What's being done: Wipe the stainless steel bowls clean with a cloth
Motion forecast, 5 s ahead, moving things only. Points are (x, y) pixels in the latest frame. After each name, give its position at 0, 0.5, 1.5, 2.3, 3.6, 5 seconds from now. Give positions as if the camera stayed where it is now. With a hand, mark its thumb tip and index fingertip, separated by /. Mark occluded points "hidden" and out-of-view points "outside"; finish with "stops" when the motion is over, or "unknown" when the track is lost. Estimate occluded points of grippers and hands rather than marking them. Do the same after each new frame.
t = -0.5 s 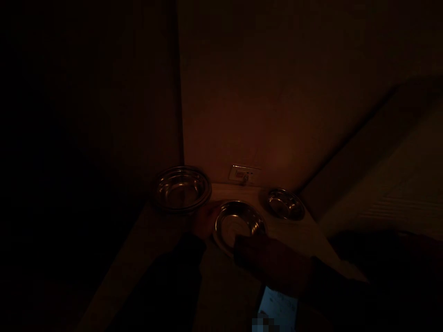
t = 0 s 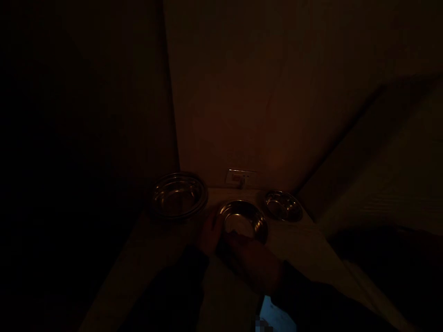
stainless steel bowl: (242, 228) (241, 234) (241, 237) (242, 238) (242, 235) (240, 231)
dark green cloth: (228, 250) (234, 247) (244, 242) (229, 235) (254, 202) (224, 223)
left hand: (221, 214)/(224, 206) (220, 212)/(224, 207) (222, 214)/(226, 209) (221, 214)/(225, 209) (217, 210)/(226, 207) (214, 203)/(225, 217)

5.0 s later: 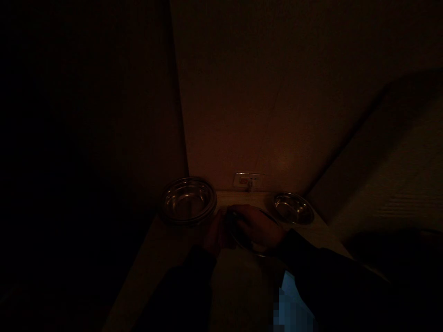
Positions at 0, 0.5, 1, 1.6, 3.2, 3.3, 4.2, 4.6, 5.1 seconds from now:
stainless steel bowl: (251, 234) (251, 232) (252, 234) (252, 235) (251, 229) (251, 231) (246, 227) (247, 219) (247, 223)
dark green cloth: (234, 227) (235, 238) (252, 242) (239, 241) (252, 241) (250, 244) (246, 246) (240, 241) (258, 236)
left hand: (223, 207)/(235, 221) (232, 216)/(235, 216) (229, 214)/(231, 210) (227, 217)/(229, 214) (225, 214)/(228, 209) (224, 214)/(227, 209) (221, 209)/(224, 206) (232, 216)/(231, 211) (226, 214)/(228, 208)
right hand: (238, 220)/(225, 214) (237, 247)/(223, 244) (263, 263)/(248, 257) (239, 244)/(231, 241) (257, 259)/(246, 248) (255, 264)/(241, 254) (252, 260)/(243, 253) (246, 249)/(236, 226) (257, 254)/(249, 239)

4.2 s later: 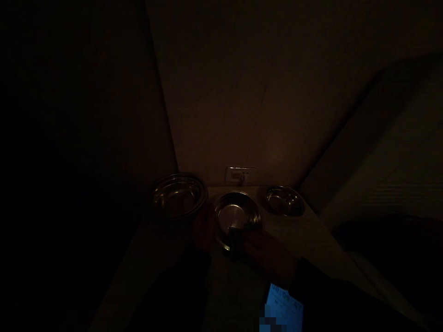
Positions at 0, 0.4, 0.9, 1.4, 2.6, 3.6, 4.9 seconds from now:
stainless steel bowl: (237, 222) (239, 214) (238, 218) (238, 221) (243, 229) stops
dark green cloth: (237, 241) (231, 236) (249, 230) (225, 233) (251, 218) (235, 217) hidden
left hand: (211, 206)/(215, 202) (223, 211)/(222, 207) (216, 211)/(219, 203) (212, 209)/(217, 205) (218, 212)/(223, 205) (221, 212)/(225, 205) (223, 210)/(225, 206)
right hand: (243, 255)/(234, 248) (237, 244)/(227, 222) (248, 248)/(240, 234) (228, 239)/(215, 219) (259, 224)/(247, 213) (238, 216)/(226, 209) unknown

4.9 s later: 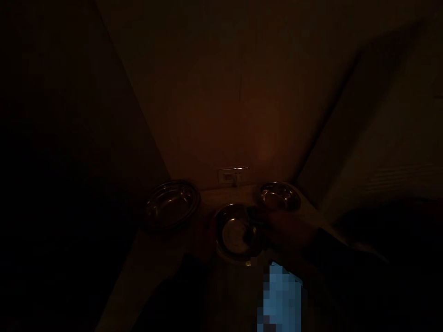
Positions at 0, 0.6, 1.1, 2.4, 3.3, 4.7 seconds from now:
stainless steel bowl: (239, 234) (241, 233) (243, 233) (235, 227) (236, 223) (241, 222)
dark green cloth: hidden (232, 214) hidden (236, 253) (257, 219) (232, 226)

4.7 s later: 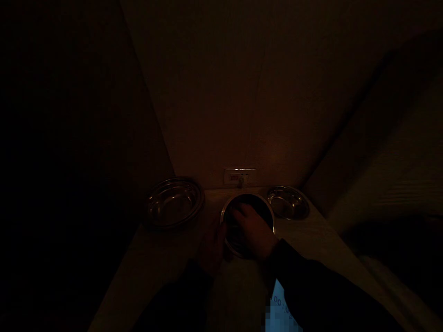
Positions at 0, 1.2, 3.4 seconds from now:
stainless steel bowl: (247, 226) (235, 226) (240, 200)
dark green cloth: (237, 229) (272, 220) (285, 219)
left hand: (223, 222)/(224, 212) (214, 219)/(206, 209) (233, 203)/(228, 200)
right hand: (236, 225)/(226, 212) (274, 212)/(270, 201) (296, 201)/(288, 195)

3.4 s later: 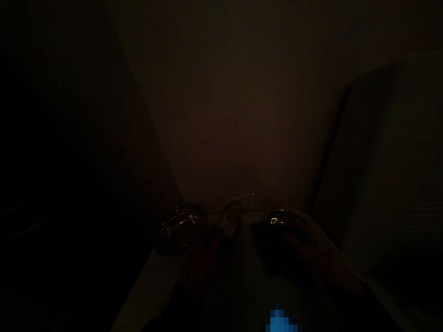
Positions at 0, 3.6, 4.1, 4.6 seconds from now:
stainless steel bowl: (229, 226) (220, 227) stops
dark green cloth: (273, 247) (226, 234) (225, 232) (226, 237)
left hand: (220, 229)/(220, 226) (207, 236)/(215, 233) (213, 245)/(218, 238) (213, 246)/(217, 238)
right hand: (281, 227)/(277, 221) (229, 253)/(216, 245) (228, 249)/(218, 238) (231, 256)/(221, 241)

